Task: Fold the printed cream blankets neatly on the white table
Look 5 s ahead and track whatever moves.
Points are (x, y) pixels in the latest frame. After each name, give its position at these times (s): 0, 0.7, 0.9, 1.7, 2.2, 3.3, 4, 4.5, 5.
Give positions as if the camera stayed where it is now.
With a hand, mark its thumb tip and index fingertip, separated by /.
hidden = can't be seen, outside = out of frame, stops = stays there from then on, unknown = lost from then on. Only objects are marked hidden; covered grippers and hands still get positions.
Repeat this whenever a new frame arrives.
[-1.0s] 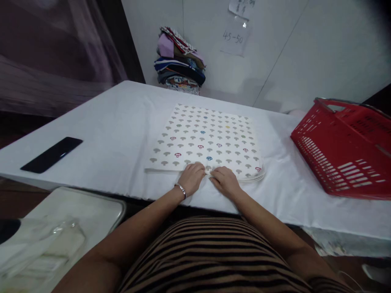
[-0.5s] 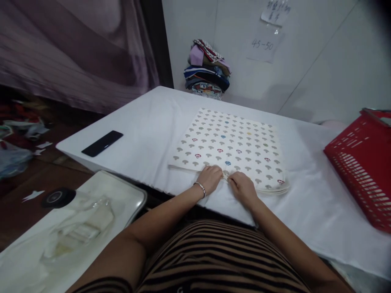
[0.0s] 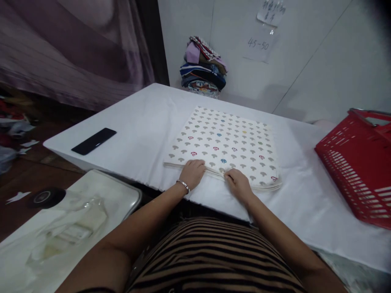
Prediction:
left hand: (204, 171)/(205, 171) (201, 169)/(199, 172) (200, 168)/(198, 171) (196, 171)/(195, 173) (195, 171)/(193, 173) (184, 168)/(185, 170) stops
right hand: (226, 176)/(225, 178) (211, 176)/(210, 174) (206, 171)/(206, 171) (206, 169)/(205, 168) (202, 175)/(203, 172) (204, 172)/(203, 170) (203, 174)/(199, 168) (194, 173)/(189, 169) (191, 174)/(188, 169)

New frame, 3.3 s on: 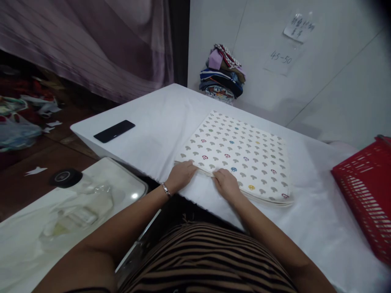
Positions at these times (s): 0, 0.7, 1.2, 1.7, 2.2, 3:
left hand: (196, 170)/(195, 171) (194, 172)/(193, 174) (194, 172)/(196, 173) (194, 171)/(194, 173) (185, 169)/(185, 167) (178, 158)/(174, 162)
right hand: (214, 177)/(213, 175) (213, 179)/(210, 172) (204, 176)/(200, 171) (201, 177)/(198, 172) (199, 176)/(196, 172) (197, 176)/(195, 172)

